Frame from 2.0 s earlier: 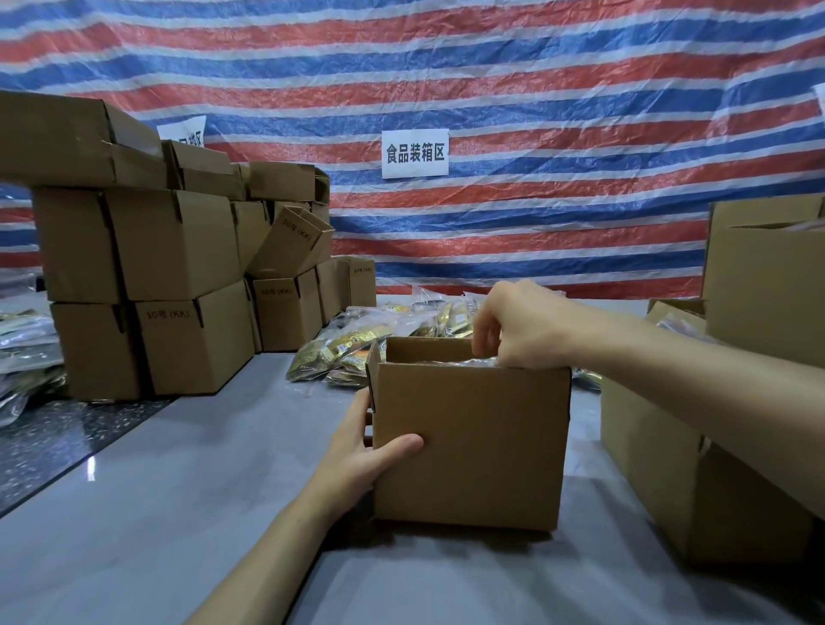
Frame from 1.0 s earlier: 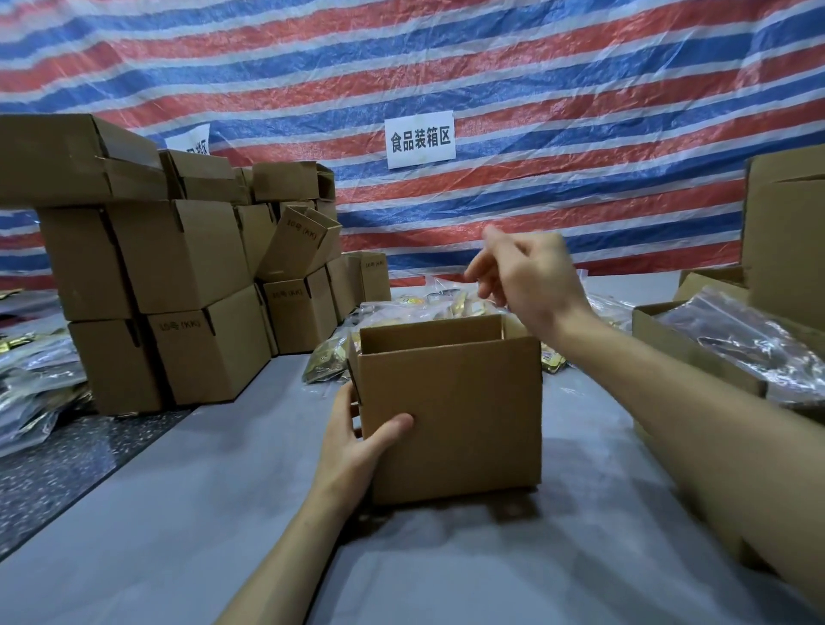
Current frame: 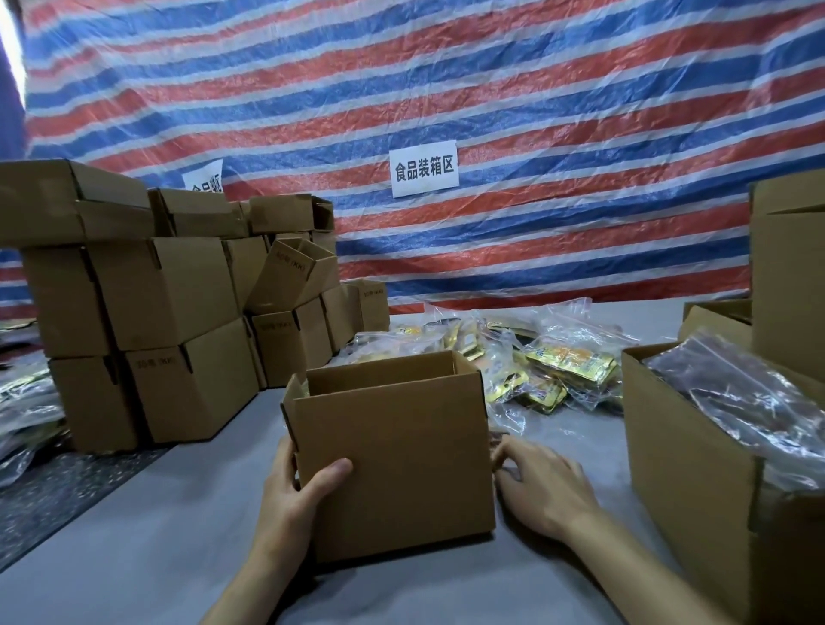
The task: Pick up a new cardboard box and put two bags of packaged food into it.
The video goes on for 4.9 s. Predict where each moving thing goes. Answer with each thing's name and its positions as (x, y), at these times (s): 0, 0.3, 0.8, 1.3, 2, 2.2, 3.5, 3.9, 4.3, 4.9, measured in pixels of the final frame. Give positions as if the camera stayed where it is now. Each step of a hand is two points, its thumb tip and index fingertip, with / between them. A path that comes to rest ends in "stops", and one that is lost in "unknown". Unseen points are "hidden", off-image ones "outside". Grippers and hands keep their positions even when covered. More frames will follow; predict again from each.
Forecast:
small open cardboard box: (393, 457) (396, 460) (403, 461) (400, 463) (402, 462) (401, 463) (416, 472) (426, 486) (431, 495) (432, 500)
clear bag of gold snack packets: (500, 432) (506, 438) (519, 449) (530, 446) (541, 453) (539, 452) (540, 354) (512, 280) (455, 233) (422, 350)
left hand: (345, 466)/(325, 424) (348, 471)/(331, 426) (352, 473)/(333, 424) (351, 471)/(336, 426) (349, 470)/(335, 428) (347, 467)/(334, 426) (356, 485)/(345, 423) (362, 490)/(354, 427) (362, 498)/(360, 431) (365, 497)/(364, 437)
right hand: (501, 464)/(493, 464) (512, 455)/(509, 467) (502, 472)/(502, 443) (555, 464)/(542, 424) (488, 489)/(472, 456) (493, 506)/(476, 483) (527, 258)/(540, 253) (508, 162)/(519, 150) (477, 75)/(492, 64) (433, 270)/(438, 268)

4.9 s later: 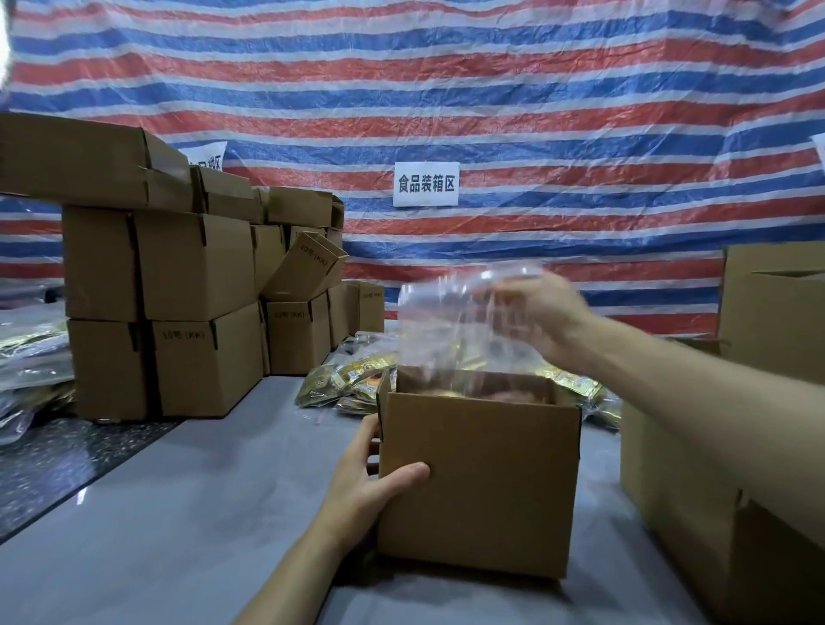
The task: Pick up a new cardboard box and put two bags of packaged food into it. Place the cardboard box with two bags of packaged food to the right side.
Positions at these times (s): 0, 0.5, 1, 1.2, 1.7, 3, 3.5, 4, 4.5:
small open cardboard box: (478, 477) (479, 473) (480, 478) (481, 478) (480, 479) (478, 476) (493, 472) (557, 415) (603, 308)
clear bag of gold snack packets: (467, 350) (471, 364) (472, 364) (472, 370) (456, 392) hidden (470, 389) (540, 353) (579, 249)
left hand: (430, 468)/(410, 421) (430, 465)/(409, 420) (425, 470)/(409, 425) (426, 471)/(410, 427) (430, 465)/(408, 421) (430, 467)/(407, 420) (435, 449)/(418, 433) (619, 526)/(508, 377) (673, 403)/(586, 298)
right hand: (489, 282)/(487, 281) (503, 329)/(506, 332) (524, 346)/(527, 345) (527, 361)/(521, 362) (509, 393)/(500, 391) (474, 375)/(485, 378) (544, 483)/(569, 473) (585, 404)/(608, 392) (635, 305)/(654, 294)

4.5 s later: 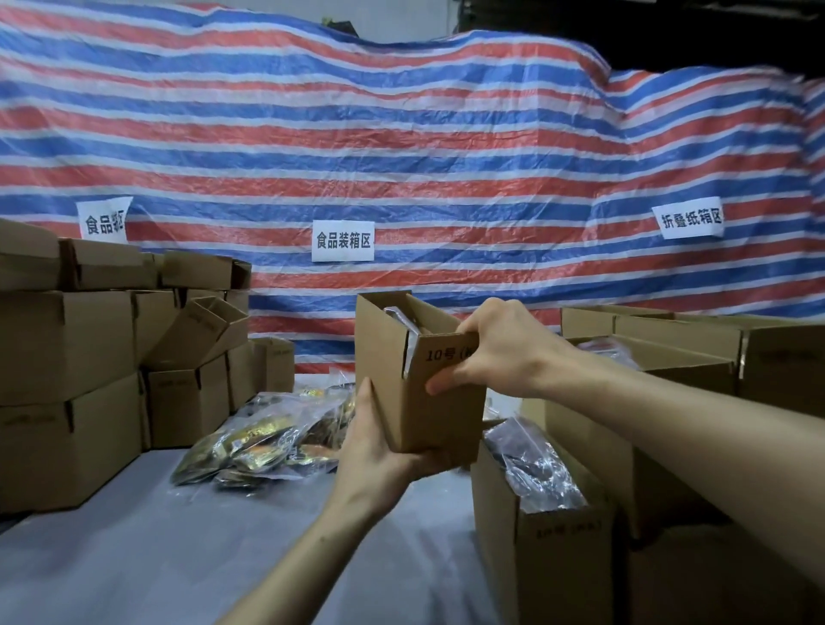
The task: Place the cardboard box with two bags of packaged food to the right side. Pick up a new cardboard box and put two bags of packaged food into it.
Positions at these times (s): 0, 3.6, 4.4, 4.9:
small open cardboard box: (419, 380) (446, 458) stops

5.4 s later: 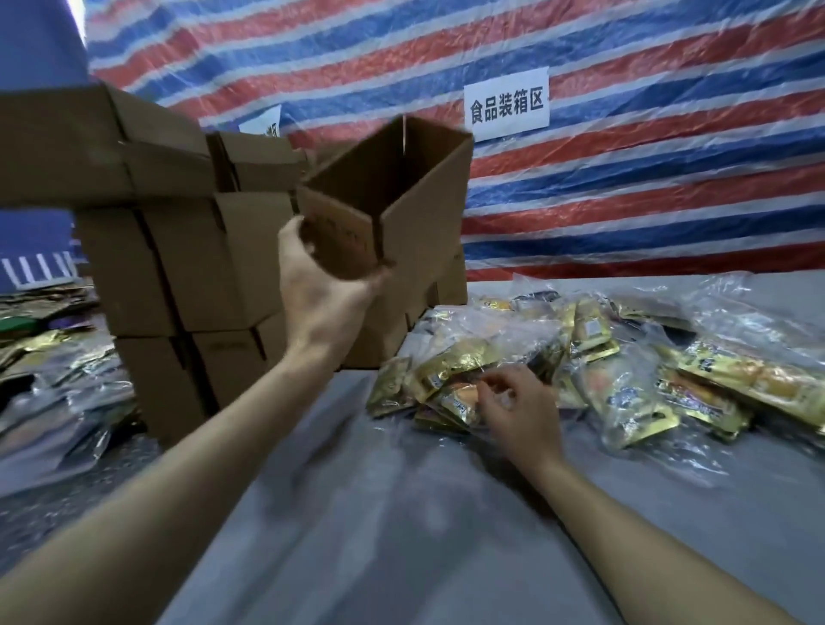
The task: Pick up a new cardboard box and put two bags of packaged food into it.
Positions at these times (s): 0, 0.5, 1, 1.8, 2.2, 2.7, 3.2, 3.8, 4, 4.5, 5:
small open cardboard box: (387, 219) (419, 457) (416, 508) (458, 518) (510, 554) (569, 564) (565, 583) (561, 597) (561, 601) (562, 599) (556, 589)
clear bag of gold snack packets: (458, 407) (550, 408) (552, 434) (597, 394) (650, 434) (712, 396) (688, 372) (601, 157) (590, 190) (530, 294) (467, 293)
left hand: (399, 276)/(319, 226) (386, 477)/(326, 406) (329, 490)/(316, 422) (354, 491)/(371, 430) (418, 531)/(392, 447) (482, 568)/(454, 475) (479, 580)/(456, 478) (474, 583)/(459, 484) (470, 588)/(459, 480) (469, 581)/(456, 483) (467, 573)/(457, 487)
right hand: (479, 389)/(478, 387) (513, 484)/(521, 483) (572, 473)/(552, 421) (593, 299)/(600, 332) (658, 270)/(661, 289) (738, 222)/(745, 242) (666, 203)/(642, 236) outside outside (545, 62)/(516, 99) (483, 49)/(450, 98)

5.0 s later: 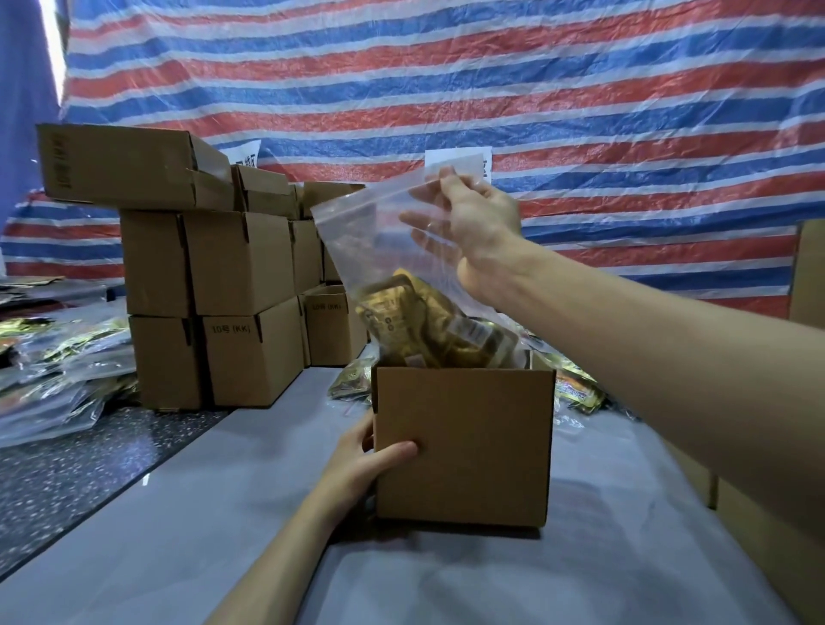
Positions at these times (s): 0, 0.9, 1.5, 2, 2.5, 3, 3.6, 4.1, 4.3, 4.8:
small open cardboard box: (463, 442) (465, 444) (465, 441) (469, 445) (468, 443) (467, 440) (443, 429) stops
clear bag of gold snack packets: (425, 286) (444, 346) (464, 337) (449, 362) (412, 384) (453, 379) (510, 371) stops
left hand: (415, 448)/(409, 415) (415, 453)/(409, 417) (417, 451)/(408, 415) (420, 463)/(402, 403) (420, 461)/(402, 406) (418, 457)/(406, 407) (404, 450)/(387, 399) (402, 444)/(389, 400) (409, 444)/(389, 401) (406, 450)/(393, 407)
right hand: (441, 173)/(425, 191) (427, 320)/(441, 315) (450, 310)/(459, 325) (483, 347)/(487, 365) (456, 398)/(445, 407) (443, 332)/(444, 365) (565, 404)/(555, 396) (519, 397)/(515, 406) (522, 395)/(529, 401) (547, 376)/(561, 364)

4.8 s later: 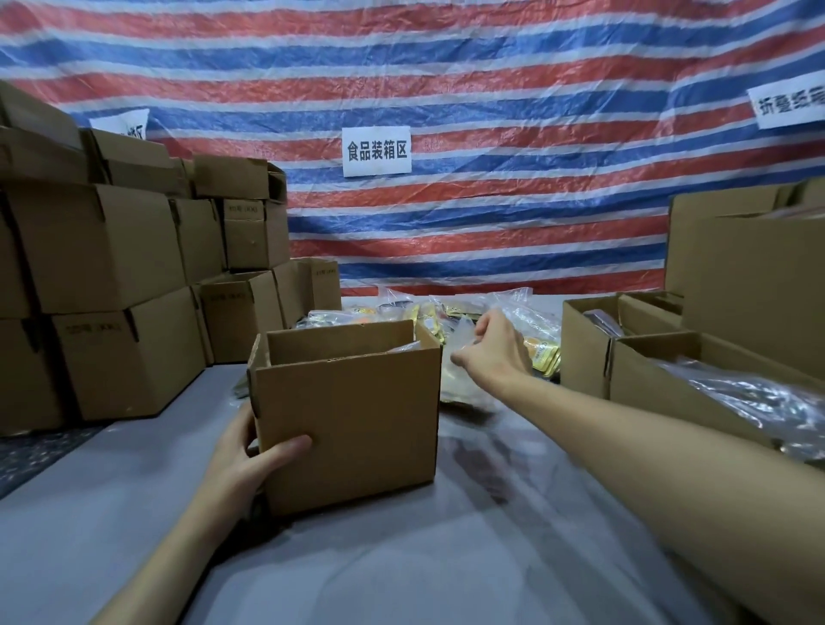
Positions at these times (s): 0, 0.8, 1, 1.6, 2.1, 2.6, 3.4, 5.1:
small open cardboard box: (348, 419) (357, 416) (357, 418) (365, 426) stops
clear bag of gold snack packets: (464, 374) (466, 397) (458, 367) (442, 247) (375, 225) (334, 283) (350, 323) hidden
right hand: (459, 353)/(471, 340) (455, 348)/(459, 351) (455, 315)/(459, 316) (463, 154)/(447, 158) (411, 127)/(396, 125) (344, 190)/(334, 193) (381, 305)/(378, 304) (316, 332)/(344, 358)

